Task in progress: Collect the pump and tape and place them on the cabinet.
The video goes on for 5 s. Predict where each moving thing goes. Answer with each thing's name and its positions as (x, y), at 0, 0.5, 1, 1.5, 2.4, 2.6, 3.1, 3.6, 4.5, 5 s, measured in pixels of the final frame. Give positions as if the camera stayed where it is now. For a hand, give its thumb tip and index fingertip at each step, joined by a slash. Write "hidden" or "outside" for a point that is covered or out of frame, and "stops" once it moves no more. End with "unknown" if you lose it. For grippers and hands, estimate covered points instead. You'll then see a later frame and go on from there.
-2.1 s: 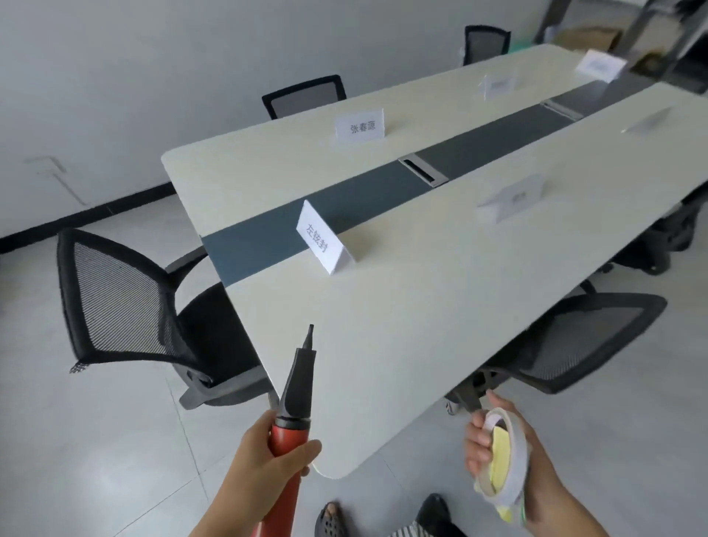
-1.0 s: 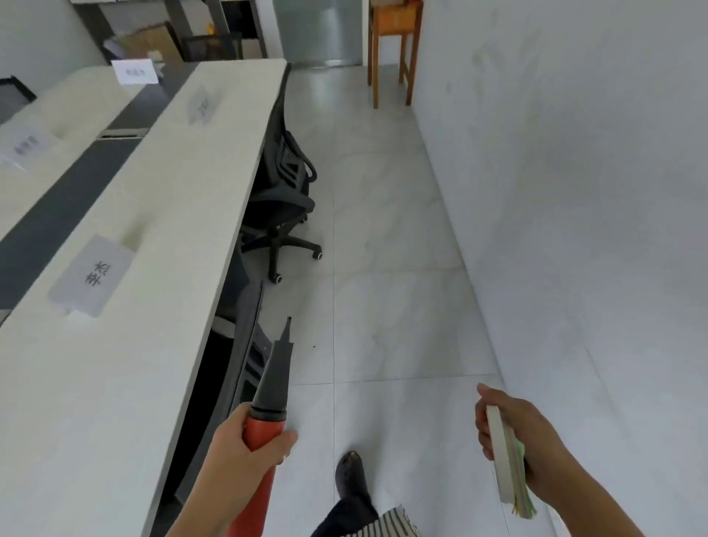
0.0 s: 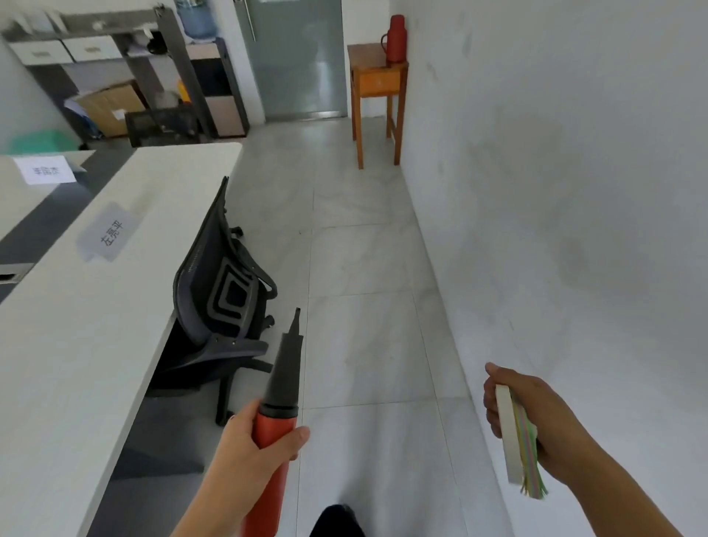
red and black hand pump: (274, 421) (302, 212) (329, 130) (295, 112) (244, 56) (231, 58) (185, 37) (144, 41) (86, 30) (73, 27)
white tape roll: (509, 435) (453, 245) (436, 159) (379, 104) (306, 56) (283, 45) (240, 38) (193, 40) (135, 33) (115, 27)
multicolored sticky note pad with patterned backing: (529, 452) (456, 232) (439, 146) (381, 92) (307, 47) (283, 35) (238, 28) (192, 31) (131, 24) (113, 19)
left hand: (305, 435)/(288, 423) (318, 224)/(309, 220) (342, 139)/(333, 135) (307, 118)/(299, 118) (254, 61)/(247, 61) (241, 62)/(235, 63) (194, 40)/(188, 40) (152, 44)/(147, 44) (93, 29)/(90, 37) (82, 30)/(76, 29)
right hand: (479, 375)/(495, 406) (440, 206)/(448, 221) (428, 132)/(433, 139) (367, 82)/(372, 89) (296, 42)/(301, 45) (270, 30)/(277, 35) (228, 25)/(234, 29) (181, 29)/(187, 30) (123, 23)/(126, 25) (104, 14)/(108, 18)

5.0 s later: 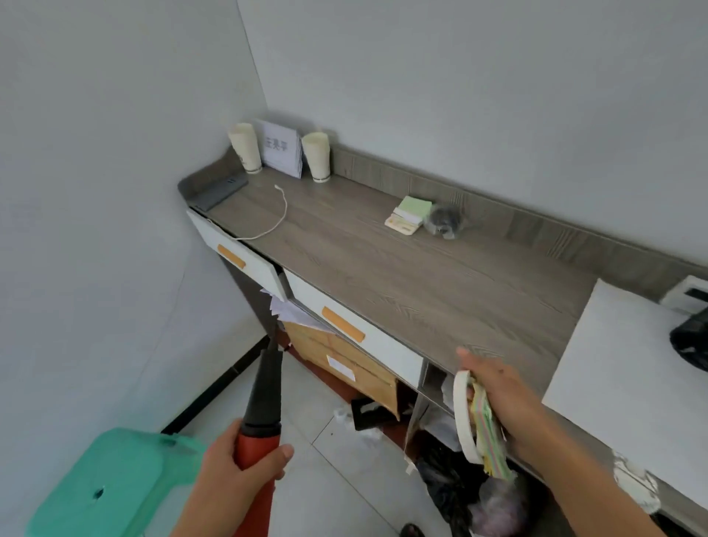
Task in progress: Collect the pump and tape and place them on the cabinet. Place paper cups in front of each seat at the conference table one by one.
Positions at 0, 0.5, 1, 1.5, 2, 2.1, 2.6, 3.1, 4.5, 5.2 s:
red and black hand pump: (259, 440) (309, 248) (390, 169) stops
white tape roll: (467, 417) (465, 298) (438, 282) (474, 246) (484, 245) stops
multicolored sticky note pad with patterned backing: (490, 434) (477, 305) (443, 280) (475, 256) (484, 240) (484, 244) (538, 265) (462, 210) (406, 203) (406, 203)
stack of white paper cups: (317, 156) (317, 156) (317, 156) (317, 156) (317, 156) (317, 156) (317, 156) (317, 156) (317, 156) (321, 172)
left hand: (293, 460)/(271, 435) (323, 256)/(319, 247) (397, 178)/(394, 161) (403, 180)/(398, 163) (389, 179)/(377, 163) (391, 186)/(392, 176) (464, 245)/(470, 246) (395, 246)/(398, 235) (312, 175)/(303, 164) (322, 193)/(327, 169)
right hand: (453, 350)/(464, 389) (468, 261)/(470, 281) (449, 248)/(446, 262) (485, 227)/(488, 235) (469, 234)/(504, 234) (456, 255)/(494, 246) (517, 273)/(546, 269) (444, 219)/(472, 212) (325, 219)/(346, 232) (331, 228)/(348, 227)

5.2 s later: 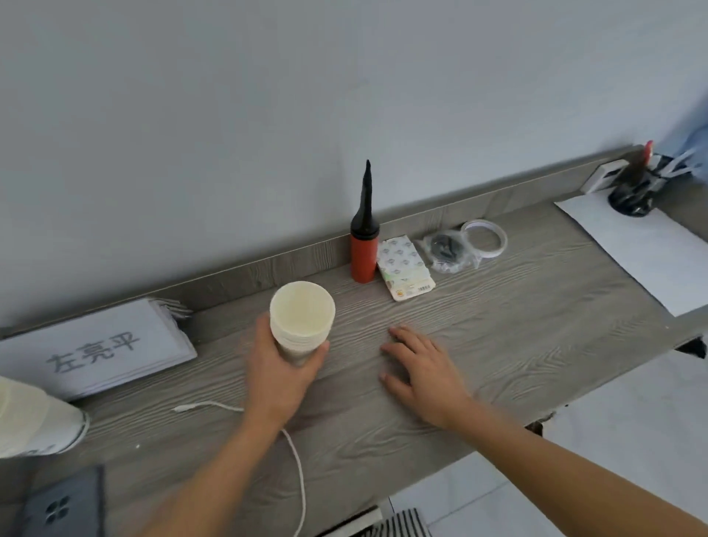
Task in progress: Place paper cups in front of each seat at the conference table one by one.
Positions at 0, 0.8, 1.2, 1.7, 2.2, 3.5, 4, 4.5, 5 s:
stack of white paper cups: (301, 321) outside outside outside hidden hidden hidden hidden hidden
left hand: (330, 344)/(290, 308) outside outside outside unknown
right hand: (381, 369)/(379, 345) outside outside outside unknown

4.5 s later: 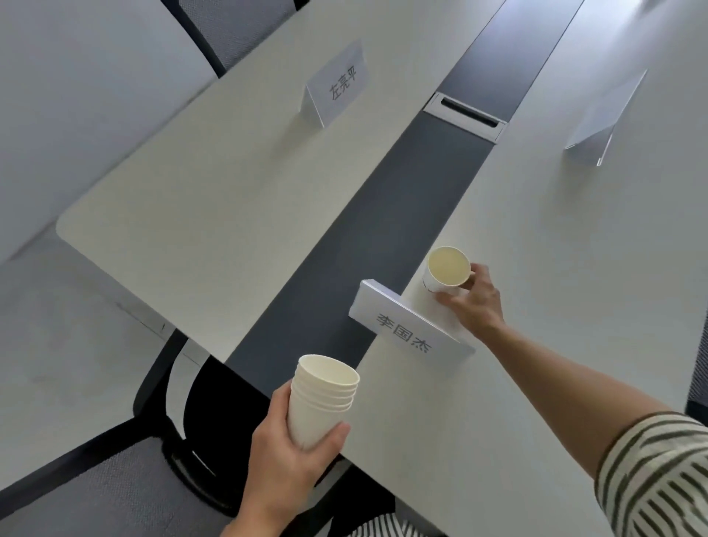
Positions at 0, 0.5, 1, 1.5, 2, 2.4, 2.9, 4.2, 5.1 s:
stack of white paper cups: (321, 400) (442, 421) outside outside outside outside outside outside outside
white paper cup with green logo: hidden hidden hidden outside outside outside outside outside (550, 80)
left hand: (349, 437)/(316, 387) (451, 477)/(439, 388) outside outside outside outside outside outside outside
right hand: (435, 293)/(458, 271) (501, 400)/(502, 394) outside outside outside outside outside outside (572, 85)/(551, 70)

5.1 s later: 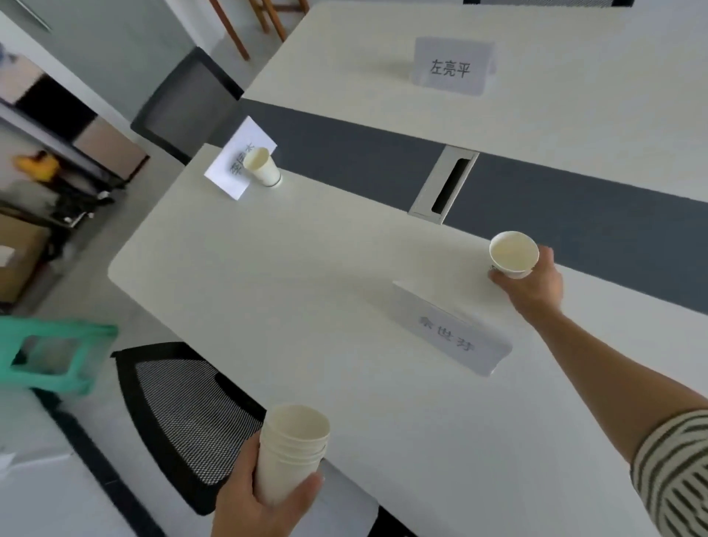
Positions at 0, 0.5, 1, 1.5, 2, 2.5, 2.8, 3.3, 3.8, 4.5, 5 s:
stack of white paper cups: (291, 452) (309, 425) (334, 464) outside outside hidden hidden hidden hidden hidden hidden
left hand: (324, 486)/(289, 430) (338, 474)/(306, 405) (341, 525)/(344, 430) outside unknown
right hand: (488, 270)/(524, 253) (506, 294)/(539, 268) (413, 467)/(411, 483) outside unknown

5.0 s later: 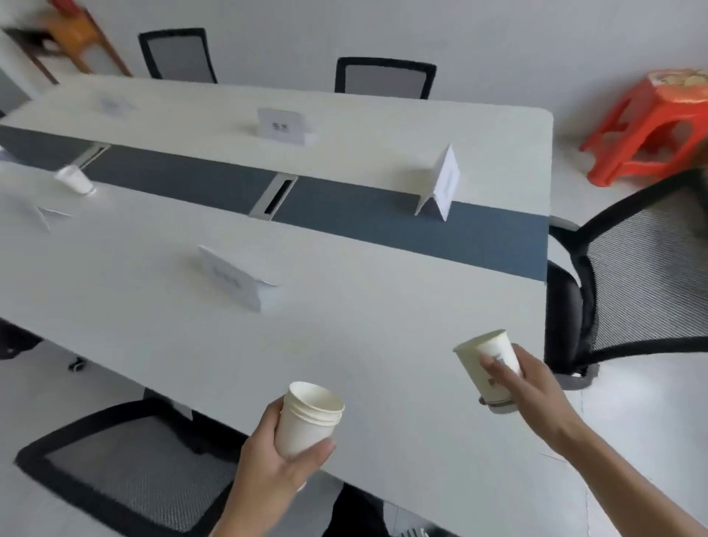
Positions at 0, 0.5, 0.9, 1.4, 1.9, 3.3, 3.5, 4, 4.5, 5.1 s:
stack of white paper cups: (308, 420) (236, 323) (207, 339) (222, 303) (315, 354) outside outside outside outside outside
white paper cup with green logo: (491, 371) (328, 249) (311, 228) stops
left hand: (332, 453)/(311, 406) (250, 335)/(239, 318) (219, 346)/(207, 335) (234, 317)/(225, 297) (327, 388)/(320, 333) outside outside outside outside outside
right hand: (482, 359)/(482, 365) (310, 243)/(333, 247) (297, 240)/(319, 228) (313, 251)/(326, 241) (367, 347)/(369, 342) outside outside outside outside outside

